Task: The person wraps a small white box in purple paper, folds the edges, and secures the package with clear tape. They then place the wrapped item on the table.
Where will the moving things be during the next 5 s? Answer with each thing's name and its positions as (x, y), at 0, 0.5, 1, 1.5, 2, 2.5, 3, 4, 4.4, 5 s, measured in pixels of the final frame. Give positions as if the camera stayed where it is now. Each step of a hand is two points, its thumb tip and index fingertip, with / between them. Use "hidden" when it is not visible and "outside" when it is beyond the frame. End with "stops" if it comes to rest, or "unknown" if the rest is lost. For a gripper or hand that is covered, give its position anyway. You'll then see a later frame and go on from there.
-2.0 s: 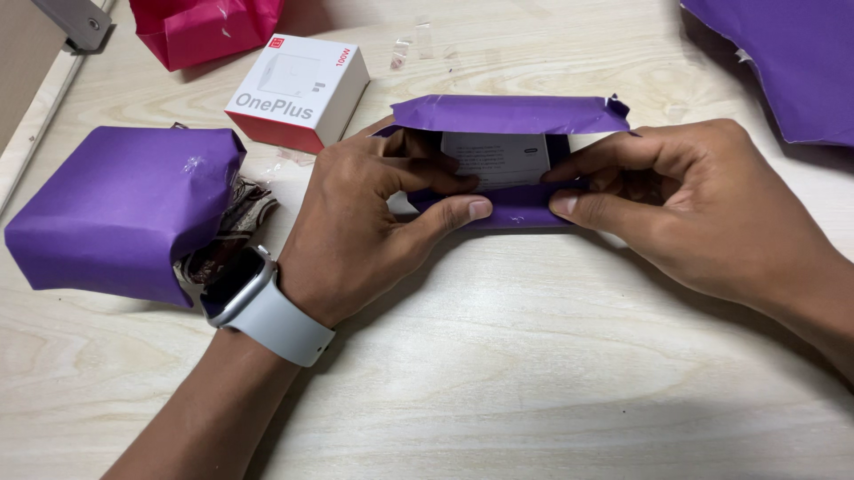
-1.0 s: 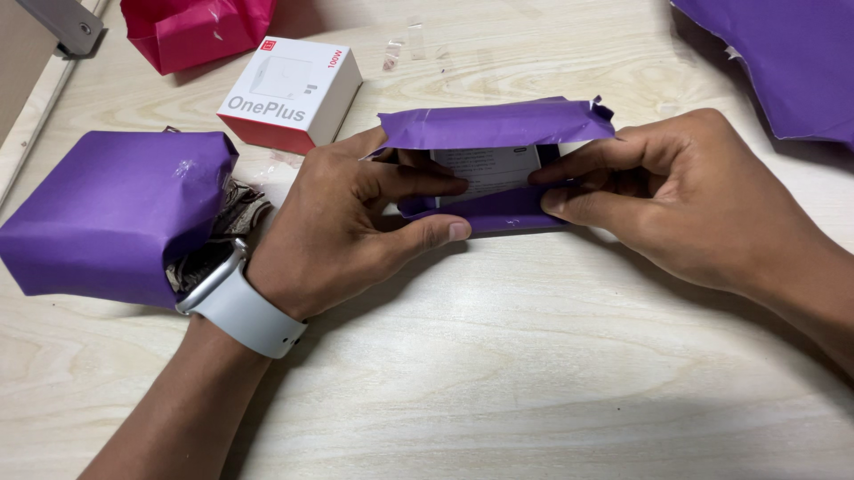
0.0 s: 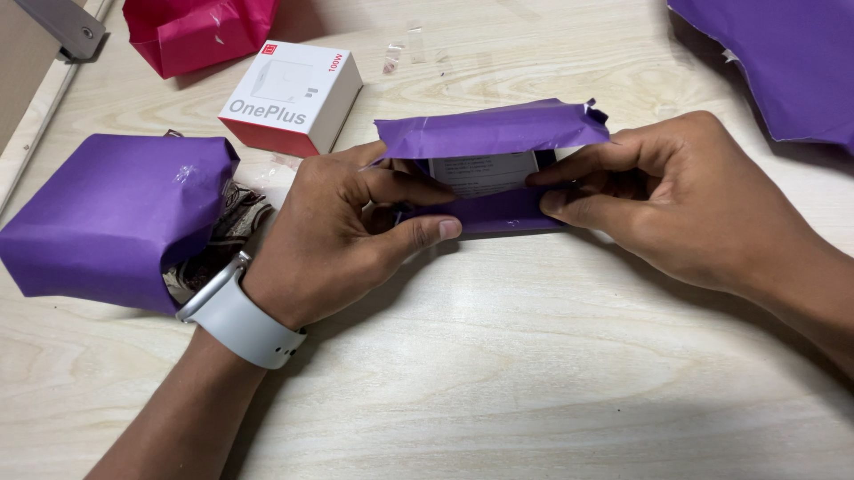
small purple wrapping paper: (491, 163) (486, 158) (483, 153) (462, 116) (475, 167) (479, 172) (477, 172) (477, 173) (480, 177) (486, 187)
small white box with printed text: (484, 172) (485, 165) (483, 154) (476, 157) hidden hidden hidden hidden hidden hidden
left hand: (452, 234)/(452, 214) (459, 230)/(466, 183) (465, 212)/(451, 173) (478, 206)/(354, 58) (452, 227)/(437, 117) (427, 226)/(441, 153) (433, 226)/(440, 196) (445, 222)/(441, 198) (442, 241)/(446, 198) (443, 235)/(463, 201)
right hand: (558, 217)/(547, 200) (557, 213)/(553, 202) (548, 205)/(562, 145) (546, 203)/(557, 84) (546, 218)/(503, 153) (572, 205)/(516, 177) (582, 195)/(525, 185) (565, 211)/(507, 187) (576, 203)/(517, 193) (569, 210)/(517, 197)

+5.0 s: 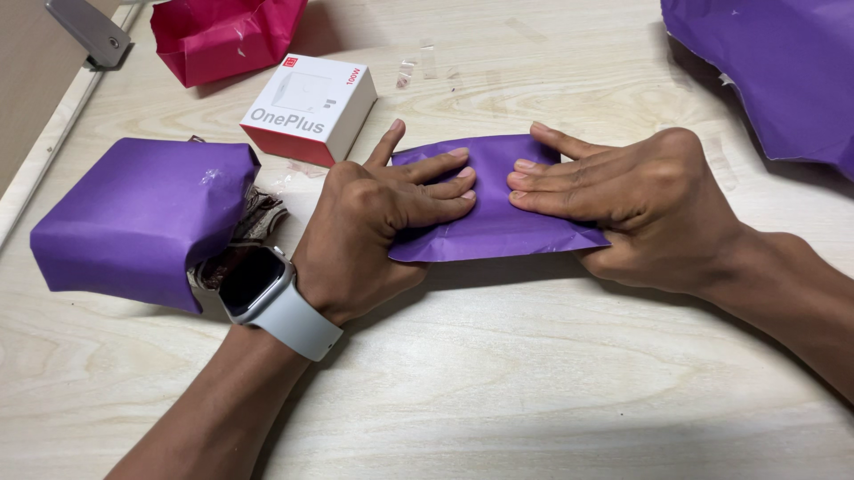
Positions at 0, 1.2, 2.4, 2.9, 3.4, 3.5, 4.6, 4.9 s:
small purple wrapping paper: (494, 200) (491, 204) (487, 229) (490, 239) (498, 235) stops
left hand: (452, 245)/(472, 213) (447, 253)/(472, 212) (440, 176)/(450, 183) (453, 188)/(461, 179) (451, 190)/(454, 181) (451, 191)/(454, 183) (451, 191)/(451, 178) (451, 190)/(435, 180)
right hand: (572, 225)/(523, 211) (570, 244)/(489, 172) (540, 196)/(515, 172) (520, 197)/(517, 196) (579, 197)/(605, 147) (564, 194)/(587, 141) (539, 226)/(580, 127) (535, 225)/(569, 129)

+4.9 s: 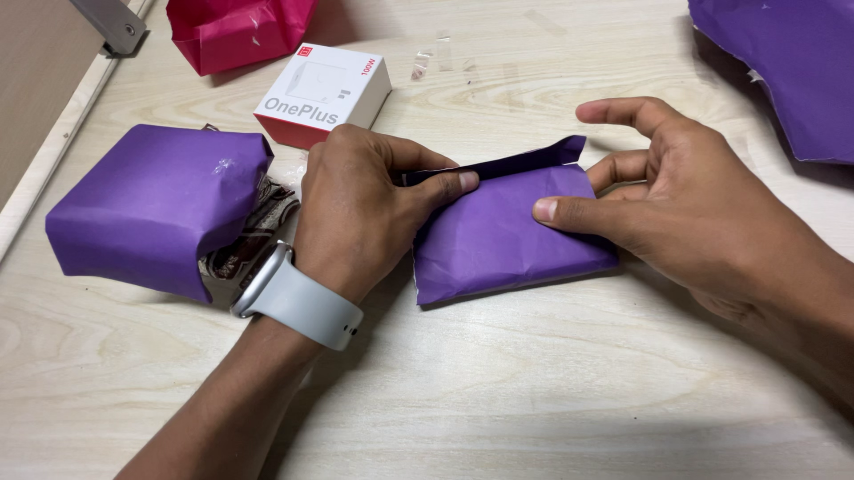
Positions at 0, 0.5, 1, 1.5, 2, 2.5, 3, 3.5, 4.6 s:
small purple wrapping paper: (511, 225) (510, 224) (511, 225) (510, 233) (506, 238) (505, 235) (506, 239) (502, 250) (504, 259)
left hand: (465, 182)/(449, 172) (467, 183)/(453, 173) (467, 183)/(453, 177) (469, 190)/(452, 184) (466, 192)/(452, 188) (466, 188)/(449, 187) (471, 192)/(456, 193) (474, 201)/(468, 199) (473, 212)/(475, 197)
right hand: (548, 219)/(585, 124) (555, 218)/(579, 132) (555, 215)/(572, 148) (530, 191)/(529, 163) (527, 188)/(522, 188) (515, 188)/(514, 174) (494, 192)/(494, 187) (497, 200)/(494, 203) (506, 215)/(493, 200)

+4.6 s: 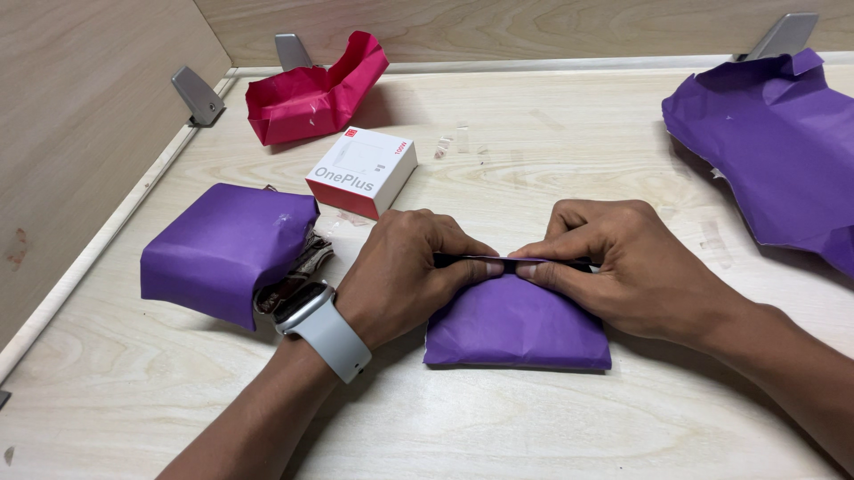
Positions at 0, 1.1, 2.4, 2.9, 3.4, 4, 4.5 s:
left hand: (491, 272)/(493, 259) (495, 274)/(491, 266) (504, 303)/(479, 299) (500, 300)/(481, 299) (502, 302)/(482, 307) (511, 303)/(482, 310) (505, 296)/(478, 304)
right hand: (520, 277)/(508, 263) (528, 288)/(524, 274) (522, 302)/(518, 286) (540, 313)/(526, 287) (551, 343)/(542, 312) (533, 329)/(531, 305) (534, 333)/(527, 297)

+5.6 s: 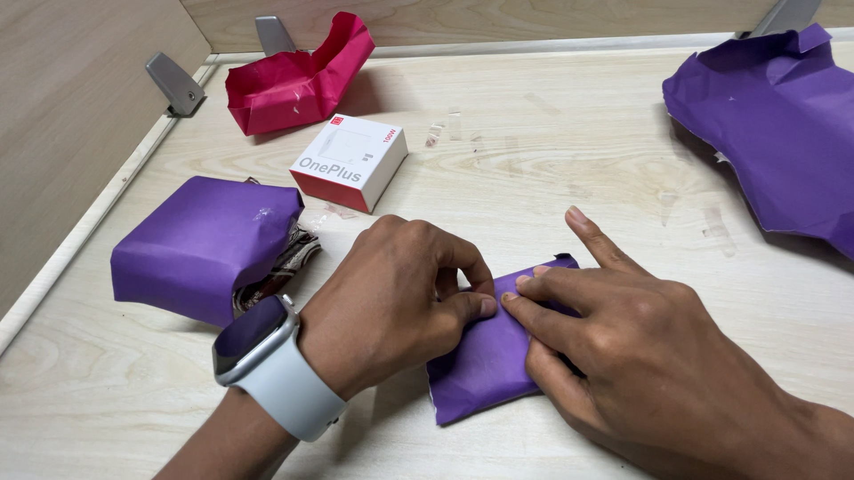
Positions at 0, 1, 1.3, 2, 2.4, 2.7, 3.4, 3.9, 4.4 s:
small purple wrapping paper: (502, 341) (505, 360) (520, 350) (529, 345) (532, 345) (531, 342) (534, 341) (538, 341) (541, 337)
left hand: (489, 308)/(482, 296) (495, 349)/(479, 311) (516, 339)/(503, 300) (496, 335)/(503, 294) (508, 325)/(510, 290) (514, 321)/(516, 284) (506, 337)/(499, 307) (517, 335)/(501, 306) (517, 338)/(501, 307)
right hand: (540, 341)/(514, 315) (537, 356)/(502, 332) (550, 349)/(520, 318) (567, 337)/(531, 322) (575, 342)/(534, 333) (572, 333)/(526, 319) (556, 343)/(519, 319) (557, 335)/(535, 309) (701, 185)/(701, 172)

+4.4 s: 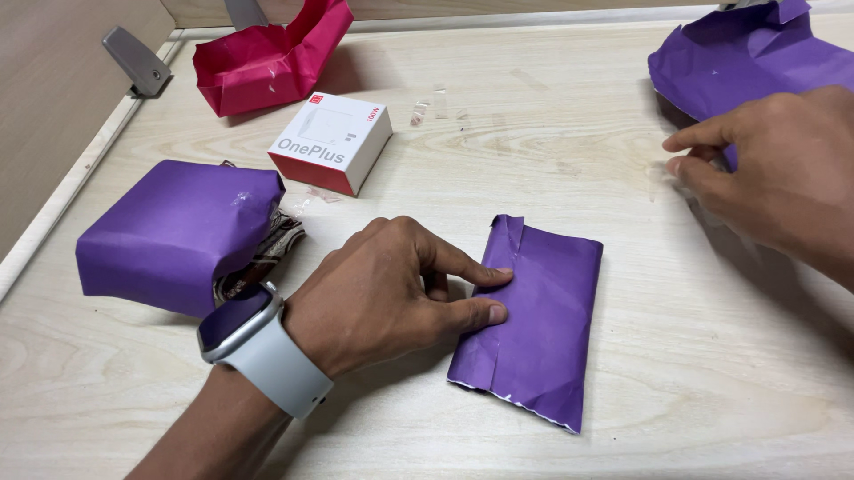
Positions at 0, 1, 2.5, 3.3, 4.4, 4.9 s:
strip of clear tape: (659, 175) (655, 187) (484, 304) (493, 307) stops
left hand: (508, 321)/(490, 291) (502, 327)/(496, 273) (501, 327)/(494, 283) (510, 328)/(501, 266) stops
right hand: (686, 167)/(685, 155) (680, 158)/(683, 164) (518, 294)/(499, 276) (517, 298)/(541, 271) (537, 300)/(563, 295) (517, 299)/(547, 304)

